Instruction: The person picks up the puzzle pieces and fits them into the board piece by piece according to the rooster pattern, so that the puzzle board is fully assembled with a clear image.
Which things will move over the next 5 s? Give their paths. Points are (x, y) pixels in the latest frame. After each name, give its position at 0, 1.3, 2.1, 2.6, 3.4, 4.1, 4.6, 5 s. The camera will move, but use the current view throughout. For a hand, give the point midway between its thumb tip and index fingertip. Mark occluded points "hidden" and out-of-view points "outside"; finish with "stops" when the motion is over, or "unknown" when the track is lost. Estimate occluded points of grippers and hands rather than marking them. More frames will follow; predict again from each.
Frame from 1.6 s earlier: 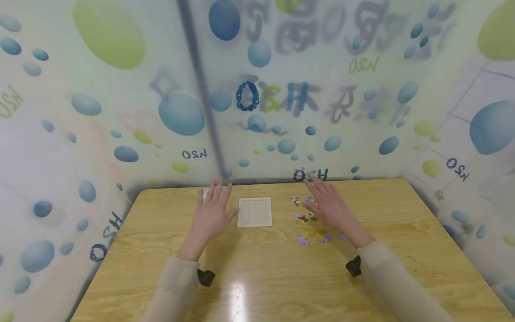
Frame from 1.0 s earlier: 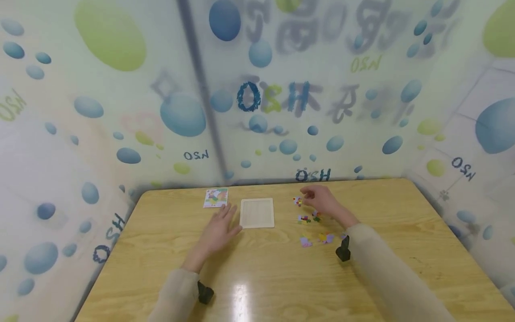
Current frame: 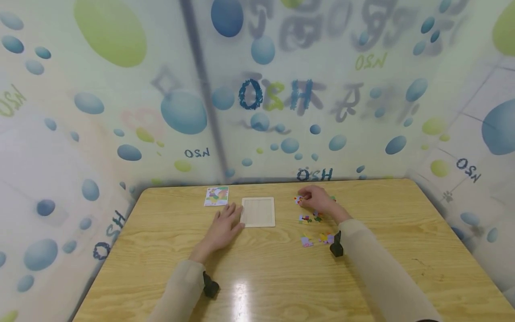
puzzle piece with rooster head: (299, 199) (299, 199) (275, 201) (259, 203) (252, 206) stops
right hand: (295, 198) (295, 196) (272, 198) (256, 201) (250, 204) (249, 206) stops

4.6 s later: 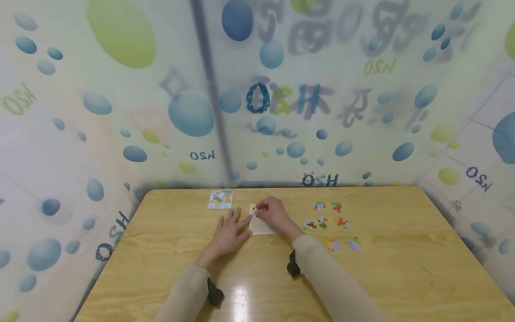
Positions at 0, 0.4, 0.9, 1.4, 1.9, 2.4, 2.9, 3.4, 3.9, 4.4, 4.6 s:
blue and green puzzle piece: (319, 206) (319, 206) (319, 206) (319, 206) (319, 206) (318, 205) (317, 204) (314, 202) (299, 202) (280, 205) (274, 205)
right hand: (252, 211) (252, 211) (255, 205) (291, 199) (311, 200) (312, 204) (311, 204) (308, 202) (293, 201) (276, 204) (271, 204)

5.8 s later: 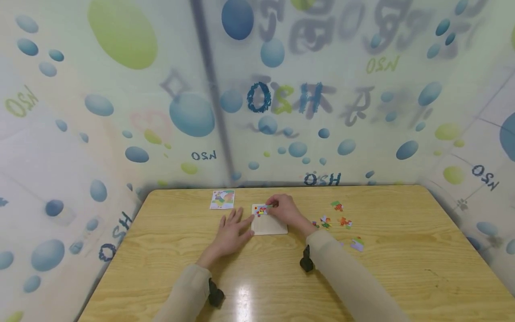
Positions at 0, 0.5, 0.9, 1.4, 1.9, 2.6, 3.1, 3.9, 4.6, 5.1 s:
right hand: (262, 208) (262, 208) (262, 208) (261, 210) (261, 211) (284, 204) (320, 197) (335, 202) stops

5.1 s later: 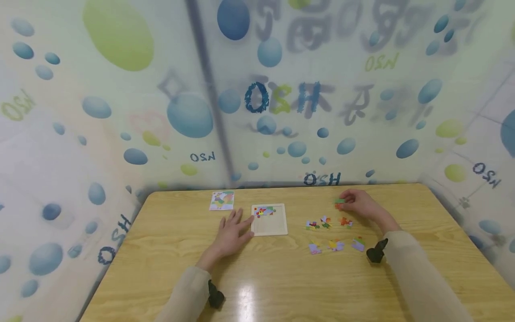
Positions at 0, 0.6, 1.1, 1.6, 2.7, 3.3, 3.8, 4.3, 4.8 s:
green and red puzzle piece: (340, 203) (318, 202) (294, 207) (281, 209) (277, 210) stops
right hand: (336, 203) (315, 201) (292, 205) (278, 207) (274, 209) (274, 209) (274, 210) (274, 209) (289, 204)

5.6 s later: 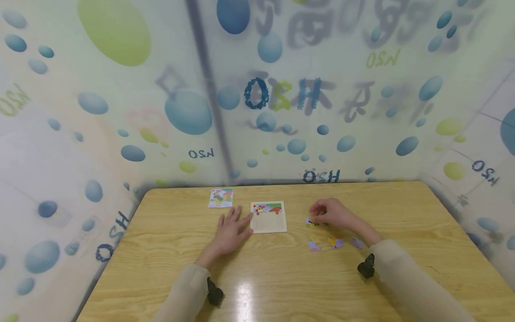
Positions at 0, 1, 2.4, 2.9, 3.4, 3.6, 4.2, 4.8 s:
lilac and dark multicolored puzzle piece: (311, 222) (310, 221) (309, 220) (291, 217) (271, 217) (265, 216) (259, 216) (257, 217)
right hand: (307, 217) (306, 221) (303, 220) (286, 216) (267, 216) (263, 215) (255, 213) (252, 214)

